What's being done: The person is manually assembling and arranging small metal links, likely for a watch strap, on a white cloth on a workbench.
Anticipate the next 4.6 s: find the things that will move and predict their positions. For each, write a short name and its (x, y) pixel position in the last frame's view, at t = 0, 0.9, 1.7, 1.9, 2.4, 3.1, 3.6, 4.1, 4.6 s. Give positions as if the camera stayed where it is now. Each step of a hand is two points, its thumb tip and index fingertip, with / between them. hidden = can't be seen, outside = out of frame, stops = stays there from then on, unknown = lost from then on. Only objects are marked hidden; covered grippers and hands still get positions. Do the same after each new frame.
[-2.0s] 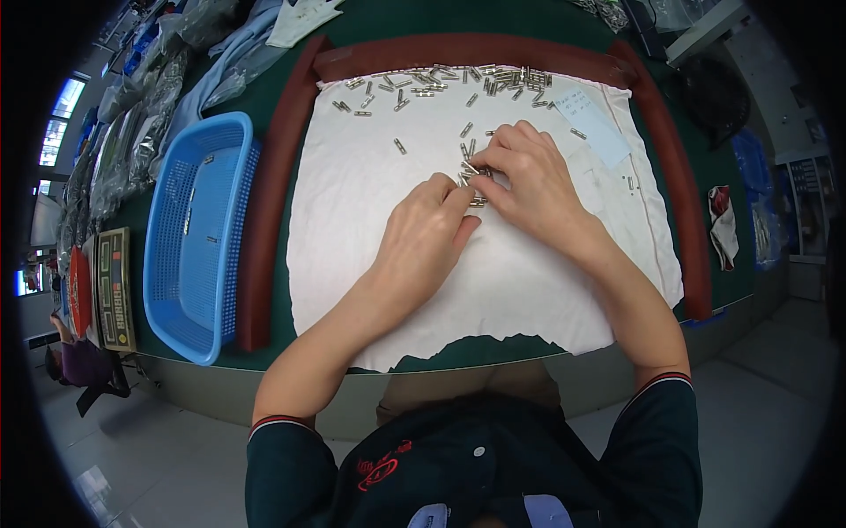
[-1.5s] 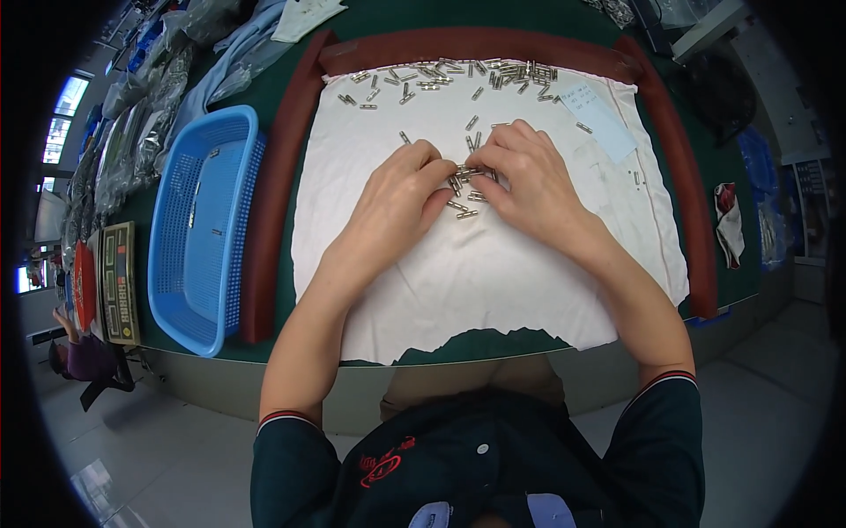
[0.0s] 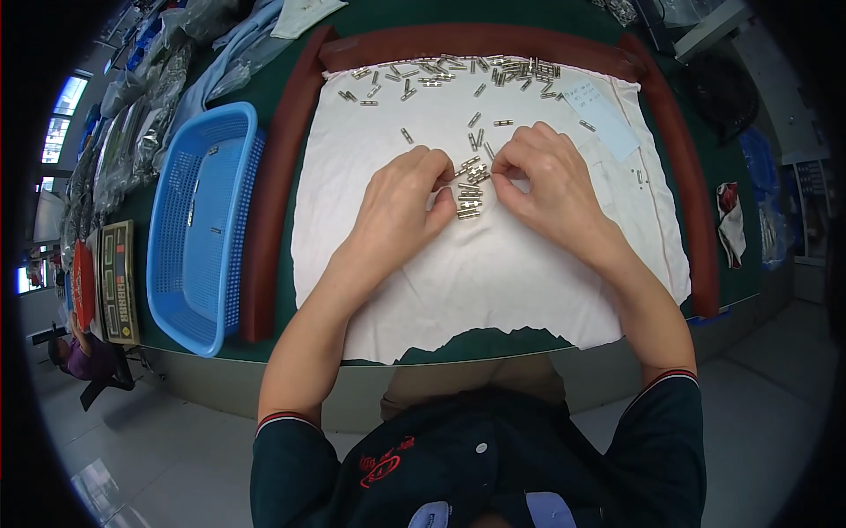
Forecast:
left hand: (439, 191)/(440, 181) (454, 182)/(471, 169) (436, 162)/(470, 135) (454, 153)/(484, 134) (467, 161)/(474, 151) (462, 153)/(473, 143) (423, 125)/(423, 105) (467, 120)/(477, 116) (446, 141)/(451, 137)
right hand: (497, 182)/(500, 179) (492, 164)/(495, 161) (514, 159)/(517, 152) (511, 160)/(515, 154) (492, 141)/(495, 140) (524, 159)/(526, 156) (503, 130)/(499, 127) (514, 133)/(509, 131) (512, 146)/(490, 131)

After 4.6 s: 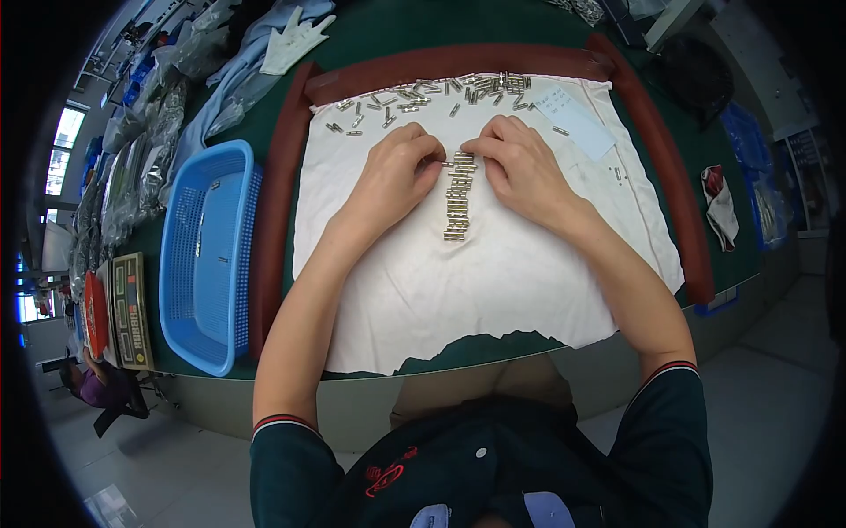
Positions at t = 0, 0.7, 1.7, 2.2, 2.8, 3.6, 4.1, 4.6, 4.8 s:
left hand: (427, 163)/(432, 157) (410, 215)/(424, 201) (410, 259)/(435, 248) (408, 246)/(445, 227) (408, 247)/(441, 225) (407, 242)/(448, 223) (412, 241)/(450, 221) stops
right hand: (490, 160)/(467, 148) (492, 199)/(474, 186) (490, 269)/(472, 259) (494, 240)/(476, 227) (499, 236)/(469, 220) (499, 233)/(473, 220) stops

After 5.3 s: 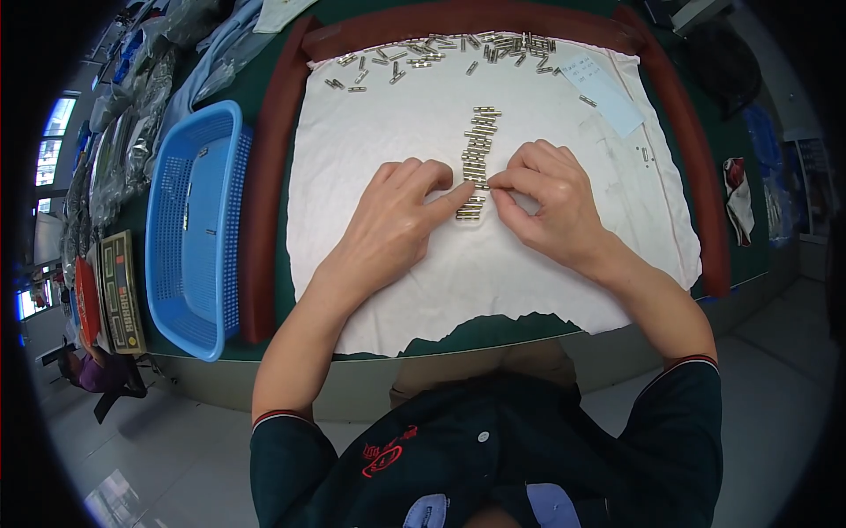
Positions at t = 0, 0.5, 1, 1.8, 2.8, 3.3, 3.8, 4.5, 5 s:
silver metal link: (482, 186) (479, 190) (492, 205) (476, 209) (477, 204) (483, 187) (484, 186) (477, 194) (475, 196)
left hand: (425, 211)/(465, 192) (432, 204)/(456, 183) (475, 228)/(469, 202) (469, 219)/(466, 216) (468, 222)/(465, 217) (456, 200)/(461, 185) (437, 197)/(446, 186) (440, 206)/(458, 192) (439, 211)/(458, 198)
right hand: (500, 196)/(499, 191) (496, 193)/(501, 190) (500, 203)/(504, 199) (480, 195)/(487, 201) (483, 203)/(488, 216) (504, 165)/(510, 176) (505, 189)/(504, 189) (498, 199)/(495, 196) (501, 204)/(493, 200)

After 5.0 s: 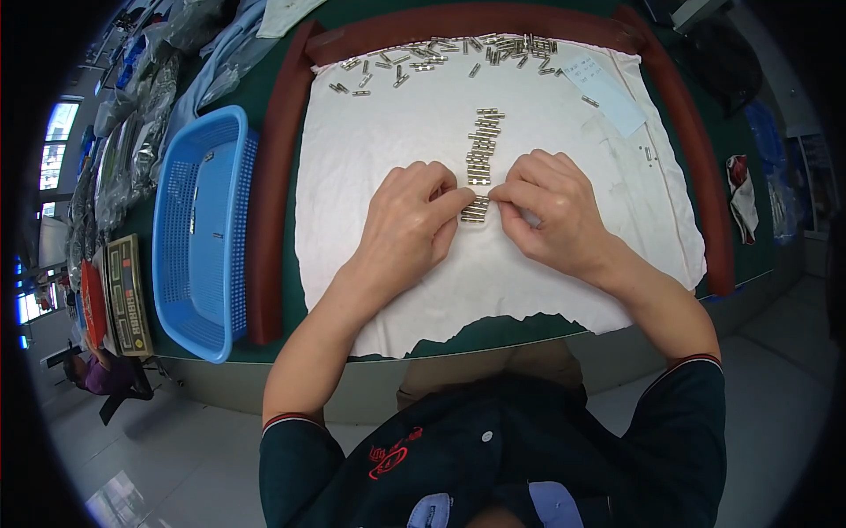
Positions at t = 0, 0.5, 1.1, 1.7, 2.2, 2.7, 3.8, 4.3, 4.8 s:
left hand: (445, 213)/(463, 201) (432, 205)/(468, 180) (431, 203)/(466, 171) (426, 197)/(464, 158) (466, 200)/(469, 149) (445, 183)/(456, 142) (474, 186)/(470, 131) (486, 190)/(469, 124) (484, 190)/(460, 122)
right hand: (506, 206)/(498, 202) (510, 200)/(493, 182) (512, 196)/(491, 175) (516, 190)/(486, 164) (524, 187)/(496, 154) (530, 177)/(501, 144) (529, 175)/(502, 139) (530, 168)/(498, 128) (529, 158)/(499, 115)

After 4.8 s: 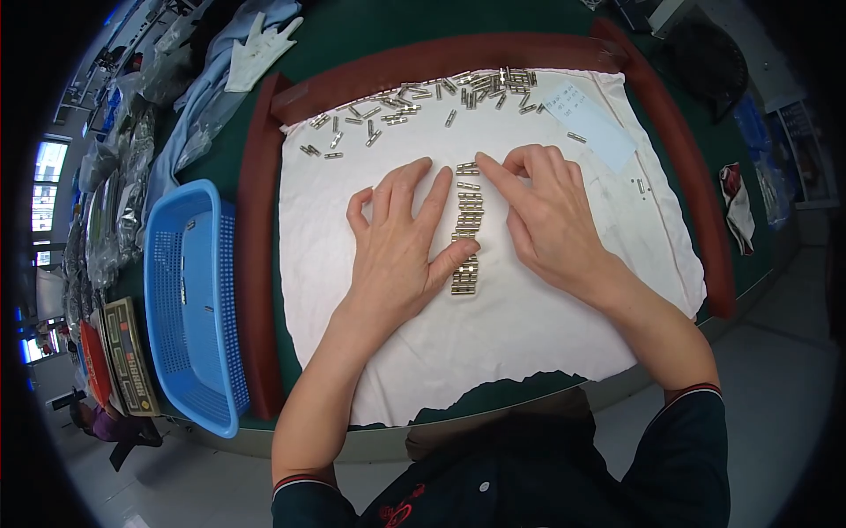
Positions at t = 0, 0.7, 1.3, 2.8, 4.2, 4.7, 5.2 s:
bunch of silver metal links: (465, 269) (465, 269) (463, 266) (464, 274) hidden hidden (441, 288)
left hand: (472, 248)/(440, 176) (463, 241)/(449, 175) (423, 285)/(443, 266) (442, 309)/(450, 274) (436, 291)/(444, 279) (442, 289)/(444, 287) (418, 294)/(408, 290)
right hand: (516, 207)/(481, 164) (521, 202)/(486, 169) (525, 177)/(504, 158) (520, 177)/(505, 160) stops

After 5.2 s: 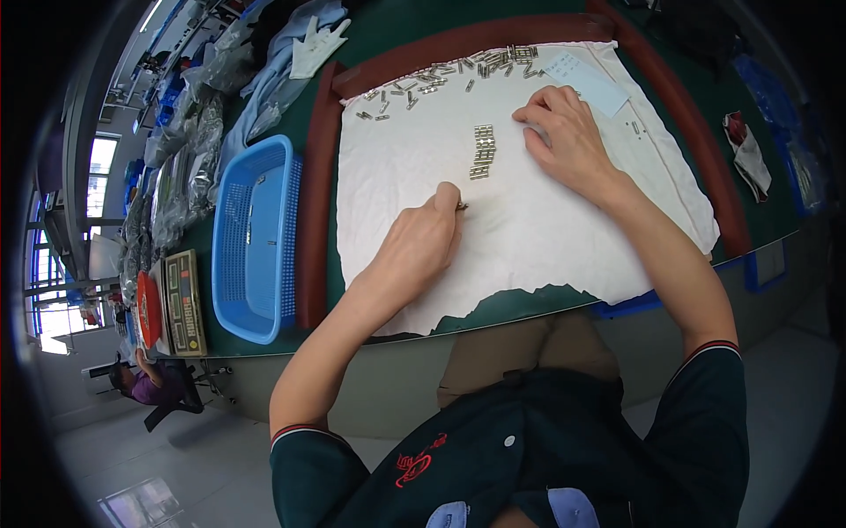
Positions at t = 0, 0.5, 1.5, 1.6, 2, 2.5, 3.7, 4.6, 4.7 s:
bunch of silver metal links: (460, 206) (270, 179) (270, 179) (270, 179) hidden hidden hidden hidden hidden
bunch of silver metal links: (481, 165) (481, 165) (481, 167) (480, 174) (485, 175) hidden (436, 204) hidden hidden
left hand: (445, 218)/(437, 213) (245, 242)/(236, 231) (444, 185)/(475, 159) (447, 188)/(474, 160) (464, 191)/(469, 173) (454, 192)/(464, 178) (428, 178)/(449, 194) (315, 178)/(314, 157) (401, 169)/(401, 146)
right hand: (529, 132)/(518, 121) (537, 133)/(526, 123) (532, 126)/(524, 121) (531, 126)/(523, 122) (531, 127)/(522, 122) (530, 131)/(522, 126) (497, 197)/(497, 194) (532, 115)/(525, 112) (537, 110)/(529, 107)

